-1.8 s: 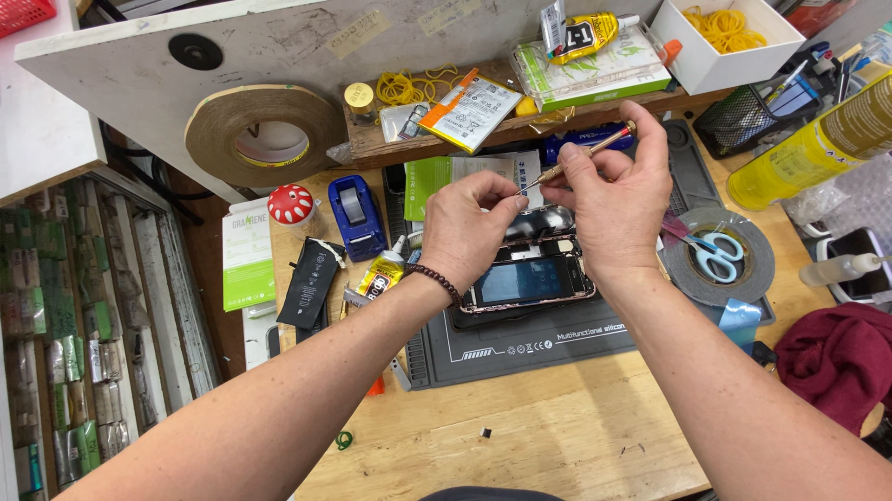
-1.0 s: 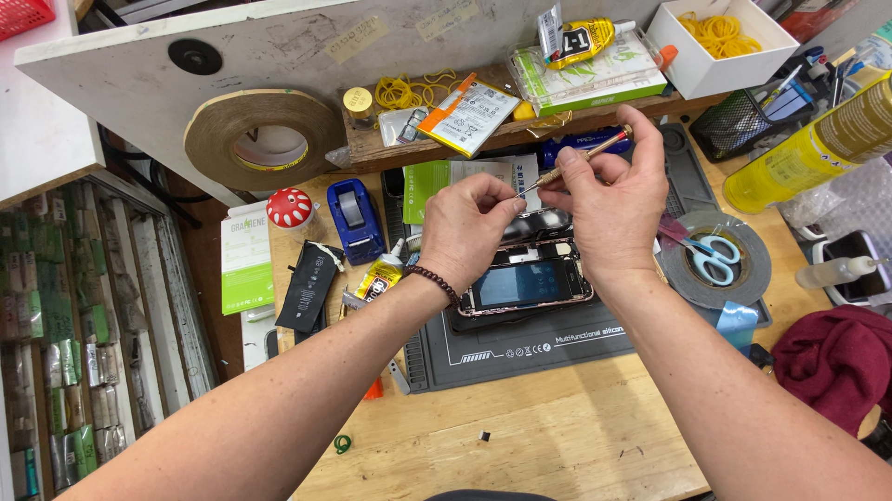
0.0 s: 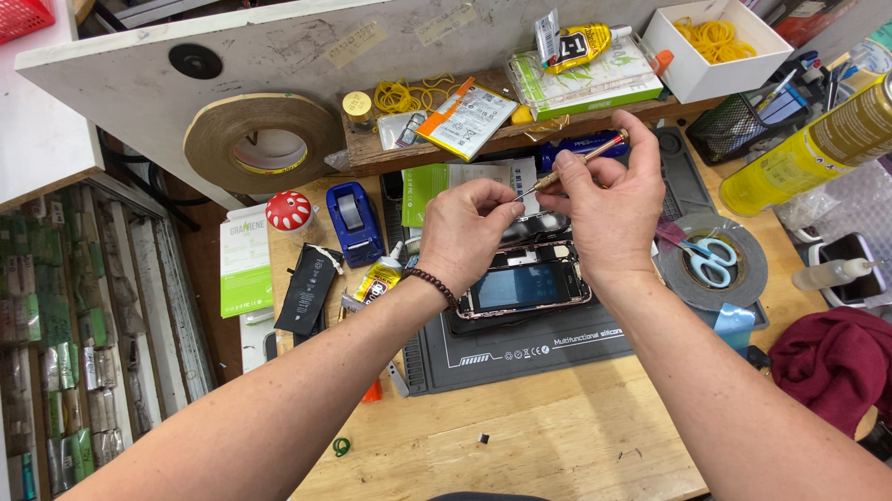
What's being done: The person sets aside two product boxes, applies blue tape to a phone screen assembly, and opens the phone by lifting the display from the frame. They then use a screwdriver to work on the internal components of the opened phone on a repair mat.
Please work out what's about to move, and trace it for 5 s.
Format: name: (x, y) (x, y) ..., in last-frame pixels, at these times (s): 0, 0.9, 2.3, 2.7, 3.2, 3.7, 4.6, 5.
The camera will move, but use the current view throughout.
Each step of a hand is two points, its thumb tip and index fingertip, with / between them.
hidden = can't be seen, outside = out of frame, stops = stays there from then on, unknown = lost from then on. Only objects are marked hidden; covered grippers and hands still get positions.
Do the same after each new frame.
gold precision screwdriver with red cap: (573, 166) (575, 165) (572, 167) (573, 166) (573, 167) (573, 166) (606, 224) (592, 228)
left hand: (519, 207)/(512, 202) (518, 207)/(509, 204) (524, 210)/(506, 206) (511, 207)/(505, 206) (512, 208)/(505, 209) (514, 206)/(507, 206) (491, 237)/(502, 219) (504, 251)/(502, 222)
right hand: (562, 159)/(612, 113) (563, 156)/(615, 113) (561, 157)/(611, 114) (561, 157)/(613, 113) (561, 157)/(612, 115) (561, 157)/(612, 115) (590, 225)/(634, 174) (572, 231)/(606, 195)

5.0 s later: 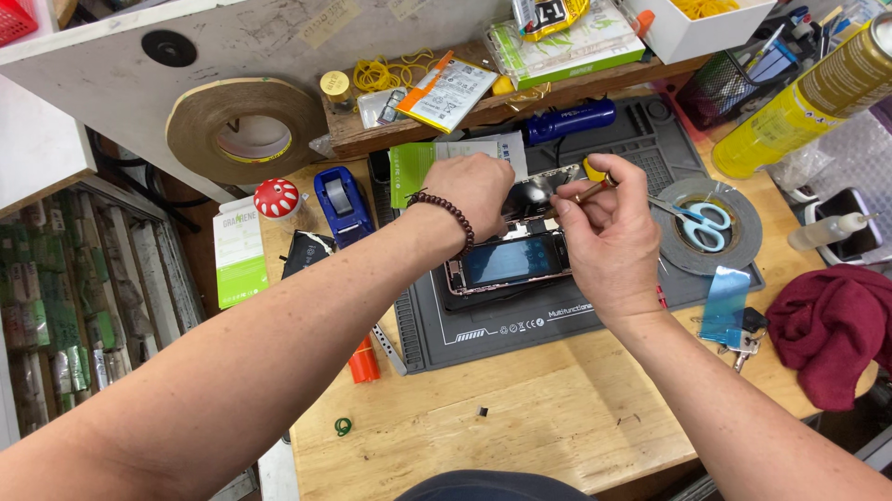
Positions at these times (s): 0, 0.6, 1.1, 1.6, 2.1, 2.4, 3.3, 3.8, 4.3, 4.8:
gold precision screwdriver with red cap: (581, 196) (568, 203) (569, 201) (572, 199) (557, 203) (554, 205) (531, 205) (523, 192) stops
right hand: (562, 202)/(593, 162) (550, 211)/(575, 172) (549, 211)/(573, 171) (551, 209)/(577, 169) (538, 213)/(562, 172) (535, 214)/(559, 172) (522, 220)/(520, 178) (522, 211)/(515, 164) stops

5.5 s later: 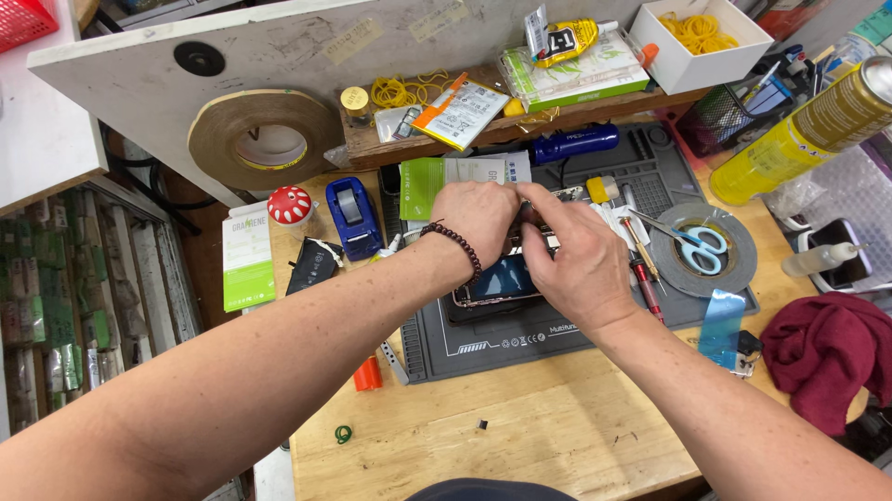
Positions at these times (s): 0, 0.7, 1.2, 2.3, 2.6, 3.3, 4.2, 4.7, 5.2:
gold precision screwdriver with red cap: (527, 213) (608, 200) (678, 199) (674, 165) (659, 159) (564, 158) stops
phone display assembly with metal backplate: (525, 214) (522, 215) (511, 227) (505, 235) (509, 229) (522, 230) stops
left hand: (502, 232)/(503, 215) (490, 224)/(500, 207) (482, 242)/(492, 228) (489, 223)/(485, 225) (489, 208)/(479, 216) (511, 207)/(500, 199) (513, 202)/(506, 203) stops
right hand: (525, 230)/(520, 188) (599, 199)/(632, 166) (676, 193)/(679, 189) (675, 154)/(684, 158) (666, 146)/(670, 154) (553, 149)/(607, 107) stops

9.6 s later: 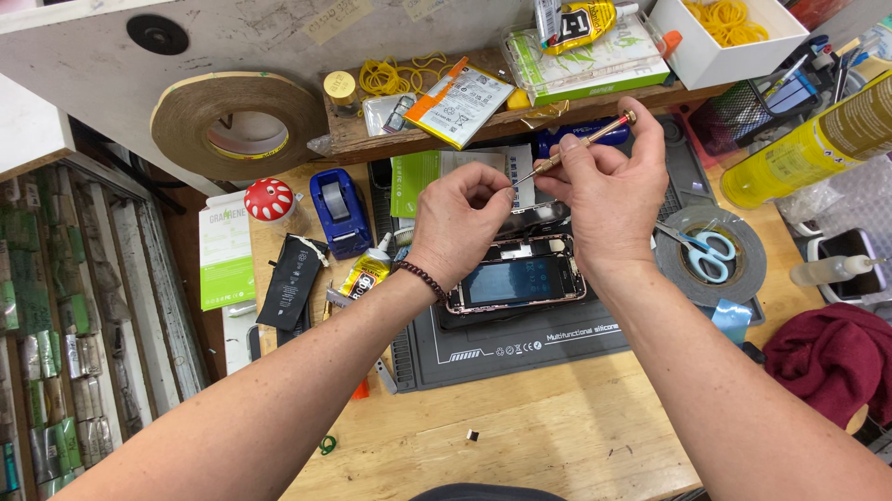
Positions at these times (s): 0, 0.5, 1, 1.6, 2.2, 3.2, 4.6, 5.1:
gold precision screwdriver with red cap: (574, 149) (616, 190) (582, 217) (581, 219) (547, 223) (548, 210) (570, 140) (570, 142)
right hand: (565, 140)/(617, 100) (596, 193)/(653, 136) (559, 230)/(583, 187) (558, 230)/(582, 185) (534, 240)/(542, 195) (551, 222)/(548, 183) (563, 135)/(616, 84) (561, 137)/(616, 89)

